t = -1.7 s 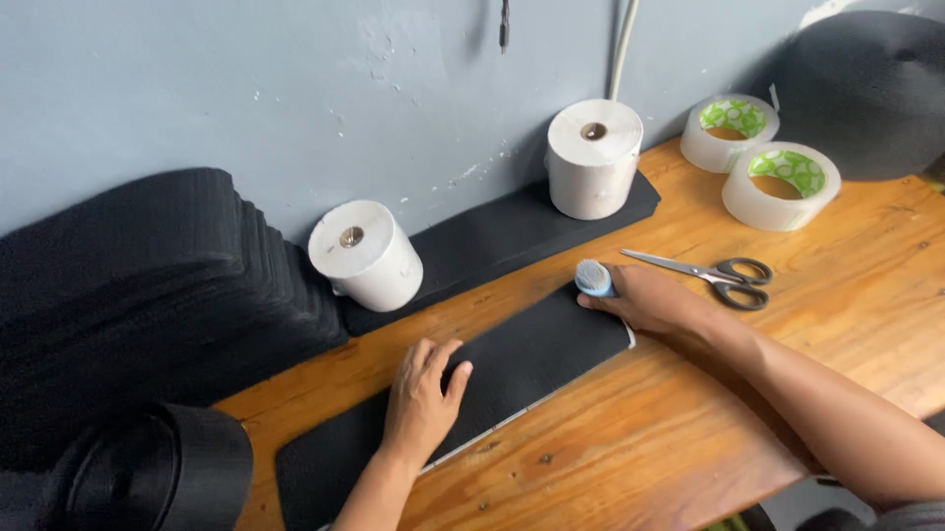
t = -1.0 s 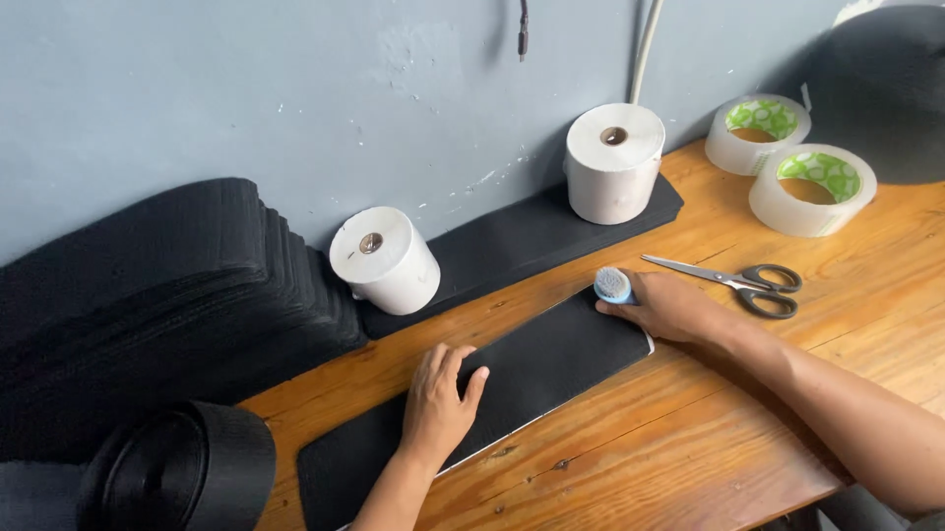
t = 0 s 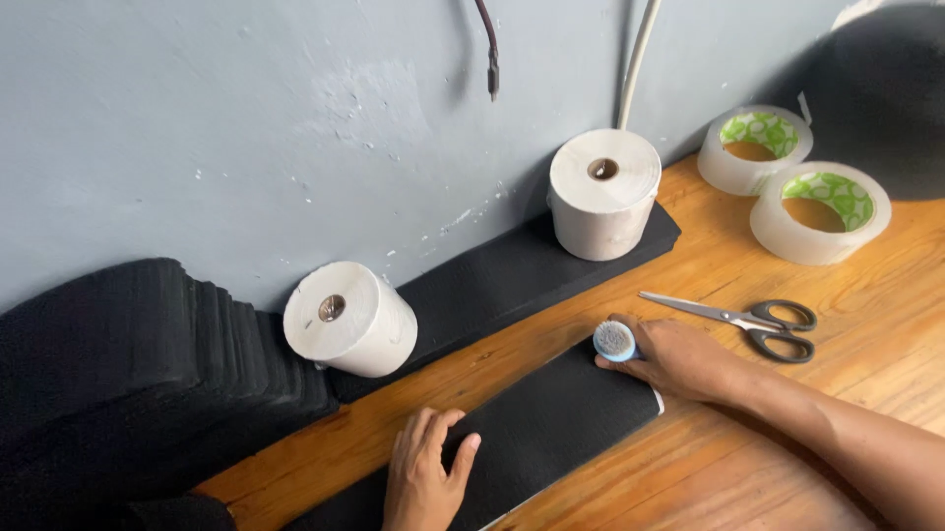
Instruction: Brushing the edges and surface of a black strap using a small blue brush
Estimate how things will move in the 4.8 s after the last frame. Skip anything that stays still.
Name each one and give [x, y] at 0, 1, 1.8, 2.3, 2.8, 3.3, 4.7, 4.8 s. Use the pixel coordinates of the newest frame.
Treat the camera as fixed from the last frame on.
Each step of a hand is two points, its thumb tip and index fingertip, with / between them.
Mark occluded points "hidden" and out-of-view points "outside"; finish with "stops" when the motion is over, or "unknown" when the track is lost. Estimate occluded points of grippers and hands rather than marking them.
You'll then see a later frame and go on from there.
black strap: [495, 454] [495, 449] [520, 424] [517, 403] [494, 384] [508, 375] [496, 376] [497, 375]
small blue brush: [619, 344] [621, 344] [676, 273] [717, 260] [717, 274] stops
left hand: [475, 437]/[464, 415] [474, 435]/[464, 415] [432, 458]/[409, 430] [370, 465]/[351, 454] [328, 471]/[301, 443] [340, 458]/[327, 447] [310, 473]/[296, 463] [312, 472]/[302, 467]
right hand: [601, 364]/[618, 345] [598, 366]/[621, 351] [659, 298]/[675, 289] [680, 281]/[703, 275] [675, 292]/[692, 284] [689, 299]/[701, 295] [682, 300]/[708, 309] [681, 299]/[703, 307]

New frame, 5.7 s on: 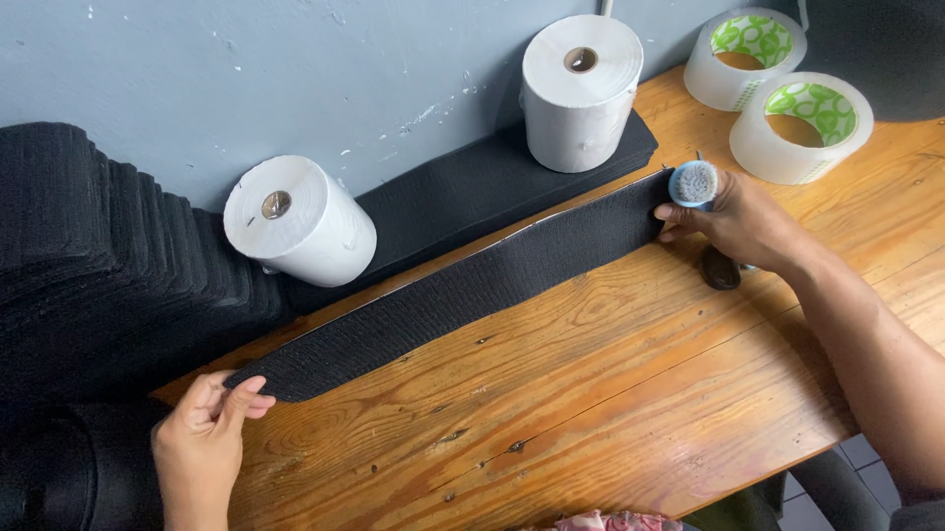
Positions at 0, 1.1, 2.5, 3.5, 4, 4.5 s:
small blue brush: [695, 190] [687, 194] [700, 195] [720, 187] [711, 194] [696, 199]
left hand: [253, 382]/[251, 386] [244, 376]/[239, 362] [244, 376]/[242, 383] [251, 358]/[249, 367] [237, 364]/[235, 378] [229, 365]/[227, 380]
right hand: [658, 212]/[675, 214] [641, 211]/[674, 211] [645, 213]/[646, 208] [669, 197]/[676, 191] [659, 208]/[664, 200] [642, 216]/[654, 211]

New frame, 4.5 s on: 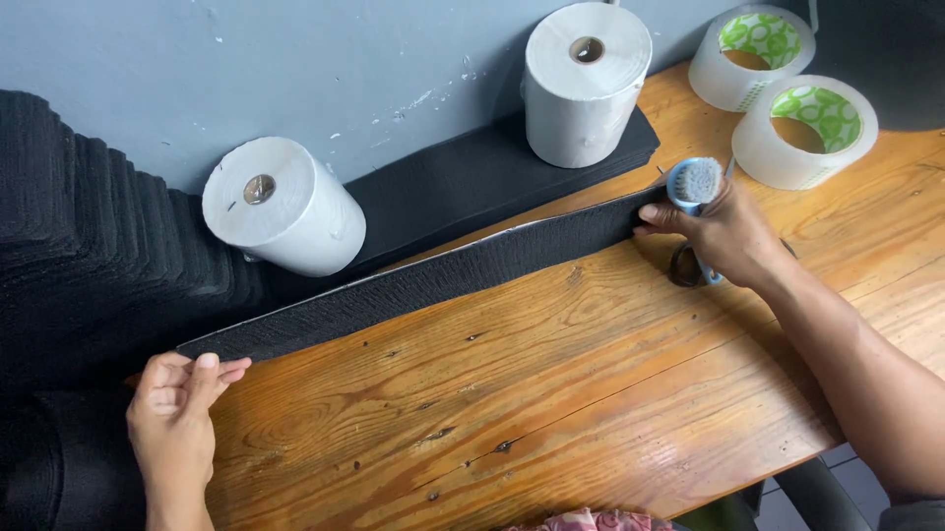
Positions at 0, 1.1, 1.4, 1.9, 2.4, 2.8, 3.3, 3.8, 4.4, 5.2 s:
black strap: [436, 280] [427, 280] [427, 280] [427, 280] [426, 281] [432, 282] [429, 280] [448, 270] [436, 277] [433, 302]
small blue brush: [695, 201] [691, 197] [689, 194] [689, 194] [695, 193] [690, 196] [693, 193] [716, 179] [708, 189] [736, 185]
left hand: [206, 356]/[204, 371] [202, 352]/[205, 374] [201, 352]/[203, 373] [200, 354]/[204, 380] [199, 354]/[200, 372] [200, 356]/[205, 378] [205, 352]/[200, 362] [221, 350]/[224, 371] [206, 352]/[205, 359] [157, 375]/[200, 375]
right hand: [640, 215]/[652, 211] [637, 213]/[647, 215] [638, 213]/[646, 212] [638, 212]/[651, 214] [649, 204]/[658, 190] [644, 203]/[654, 190] [649, 198]/[656, 190] [671, 183]/[681, 176] [657, 193]/[672, 189] [684, 179]/[652, 206]

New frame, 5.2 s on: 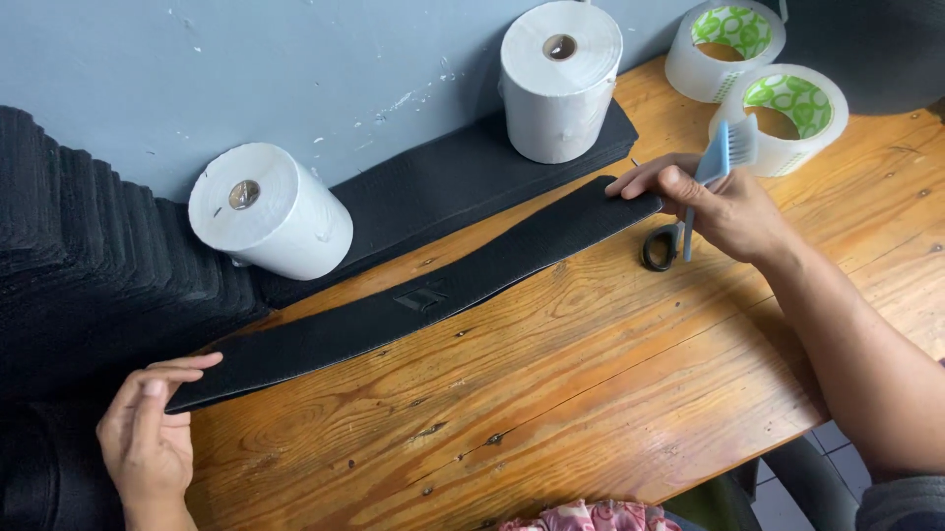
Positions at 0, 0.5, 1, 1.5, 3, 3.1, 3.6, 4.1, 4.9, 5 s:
black strap: [421, 299] [423, 286] [432, 299] [424, 259] [429, 276] [428, 267] [421, 267] [413, 273] stops
small blue brush: [710, 174] [708, 184] [707, 182] [715, 173] [690, 174] [694, 173] [688, 176] [679, 184] [675, 188] [680, 180]
left hand: [153, 382]/[195, 380] [200, 387]/[198, 374] [204, 378]/[216, 372] [228, 387]/[136, 341] [234, 370]/[227, 357] [227, 364]/[233, 386] [221, 362]/[212, 400] [218, 360]/[225, 356] [223, 359]/[228, 370] [223, 358]/[226, 380]
right hand: [659, 170]/[631, 198] [655, 198]/[621, 193] [652, 190]/[619, 192] [645, 187]/[652, 123] [634, 192]/[658, 191] [635, 192]/[665, 183] [631, 196]/[661, 188] [620, 205]/[651, 198] [624, 205]/[624, 194] [630, 198]/[650, 180]

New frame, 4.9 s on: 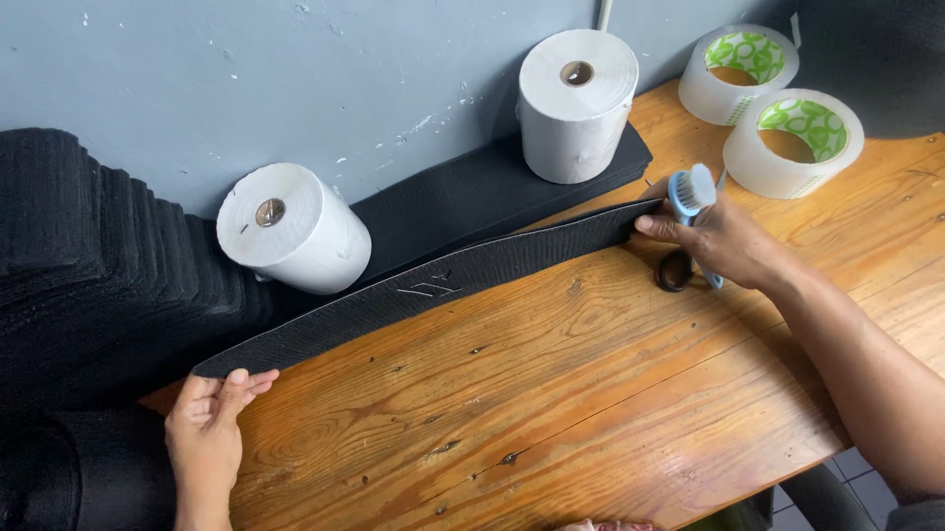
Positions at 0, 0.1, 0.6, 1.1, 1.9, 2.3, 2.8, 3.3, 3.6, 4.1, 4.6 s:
black strap: [428, 285] [433, 289] [435, 289] [433, 291] [428, 292] [426, 292] [425, 293] [411, 293] [411, 294] [418, 289] [423, 288]
small blue brush: [690, 208] [695, 200] [703, 202] [703, 206] [696, 207] [695, 204] [695, 203] [674, 195] [674, 199] [685, 194] [685, 191]
left hand: [241, 370]/[245, 381] [242, 369]/[243, 391] [231, 367]/[240, 390] [237, 364]/[243, 374] [233, 366]/[242, 378] [231, 366]/[238, 378] [230, 366]/[237, 379] [219, 366]/[224, 386] [218, 367]/[222, 389] [223, 365]/[224, 387] [221, 365]/[234, 386]
right hand: [639, 224]/[638, 213] [644, 217]/[664, 200] [651, 209]/[657, 201] [643, 214]/[647, 214] [640, 218]/[646, 218] [638, 215]/[649, 214] [635, 214]/[648, 214] [622, 215]/[636, 210] [620, 215]/[637, 208] [631, 209]/[638, 205] [633, 205]/[648, 206]

